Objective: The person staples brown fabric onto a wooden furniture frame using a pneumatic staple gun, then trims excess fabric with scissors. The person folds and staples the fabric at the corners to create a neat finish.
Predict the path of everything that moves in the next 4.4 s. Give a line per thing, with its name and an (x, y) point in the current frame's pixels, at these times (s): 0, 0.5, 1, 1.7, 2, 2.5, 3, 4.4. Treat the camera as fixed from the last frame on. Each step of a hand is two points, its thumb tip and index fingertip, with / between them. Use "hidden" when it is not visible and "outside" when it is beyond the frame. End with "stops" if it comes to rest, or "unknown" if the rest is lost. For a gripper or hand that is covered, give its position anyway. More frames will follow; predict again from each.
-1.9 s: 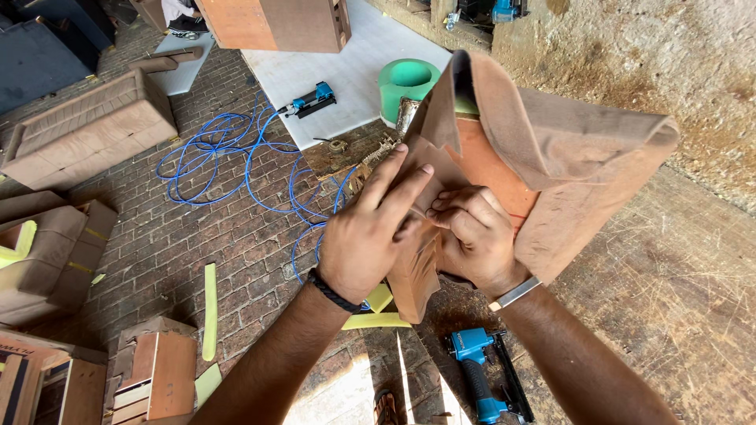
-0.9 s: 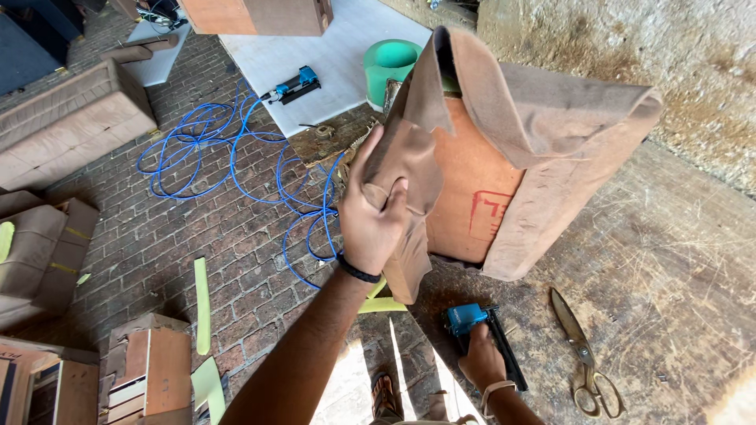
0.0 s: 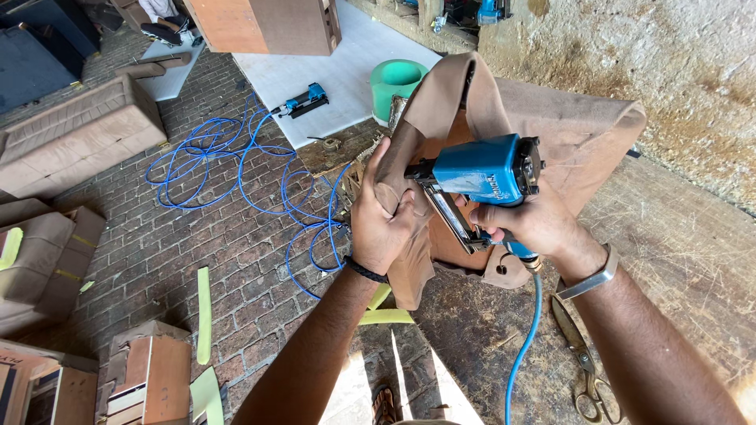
blue pneumatic staple gun: (482, 189) (510, 233) (526, 360) (522, 404) stops
large brass-handled scissors: (585, 360) (585, 360) (585, 360) (595, 370) (555, 387) outside (389, 402) (473, 326)
wooden frame covered in brown fabric: (496, 165) (499, 172) (479, 205) (506, 193) (513, 184) (534, 204) (538, 207) (509, 200)
left hand: (410, 197)/(381, 141) (413, 201)/(382, 144) (417, 211)/(379, 175) (452, 249)/(433, 219) (465, 201)/(469, 195) (508, 235)/(517, 225) (528, 239)/(537, 237) (492, 241)/(489, 243)
right hand: (479, 218)/(466, 181) (479, 244)/(480, 217) (495, 373)/(505, 339) (571, 375)/(595, 387) (539, 395)/(536, 411) (422, 389)/(417, 408) (431, 330)/(437, 368) (435, 296)/(436, 316)

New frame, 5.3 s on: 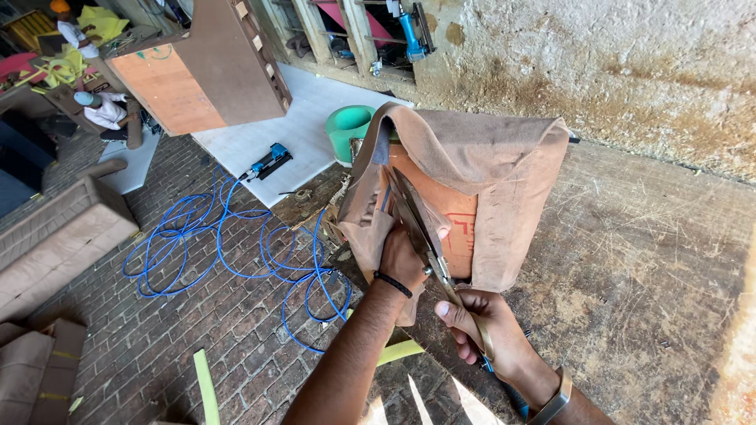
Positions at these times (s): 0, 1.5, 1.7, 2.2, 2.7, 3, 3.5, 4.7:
large brass-handled scissors: (435, 262) (526, 226) (528, 204) (523, 195) (572, 221) (582, 317) (581, 304) (499, 197)
wooden frame covered in brown fabric: (451, 201) (475, 197) (478, 198) (483, 198) (463, 183) (457, 182) (463, 178) (527, 241)
brown fabric scrap: hidden (437, 210) (443, 211) (444, 210) (462, 359) stops
left hand: (441, 233)/(434, 226) (451, 242)/(455, 237) (459, 243)/(460, 240) (462, 260)/(459, 253) (381, 226)/(381, 228) (378, 145)/(367, 120) (391, 148)/(383, 120) (507, 180)/(530, 153)
right hand: (439, 302)/(452, 326) (533, 281)/(564, 272) (543, 257)/(572, 242) (554, 246)/(571, 218) (582, 266)/(603, 261) (590, 344)/(612, 353) (574, 330)/(588, 337) (569, 166)/(574, 126)

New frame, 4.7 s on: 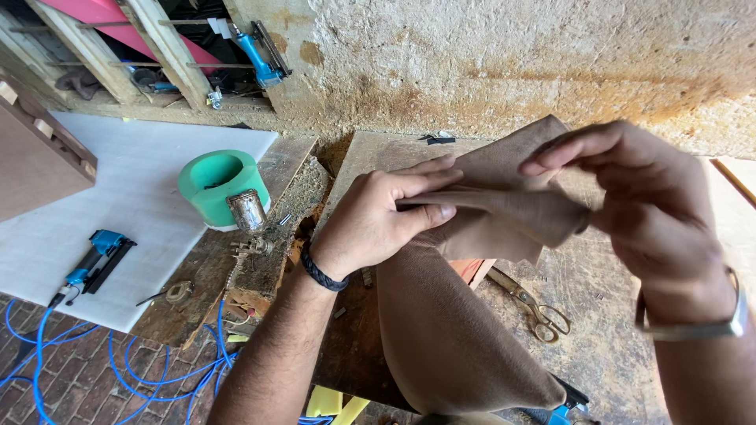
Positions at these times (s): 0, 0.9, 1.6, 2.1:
wooden frame covered in brown fabric: (472, 260) (463, 241) (461, 233) (459, 228)
left hand: (452, 214)/(460, 181) (414, 235)/(419, 169) (405, 222)/(424, 197) (388, 234)/(411, 214)
right hand: (562, 208)/(548, 165) (496, 242)/(481, 236) (486, 216)/(481, 197) (500, 254)/(475, 257)

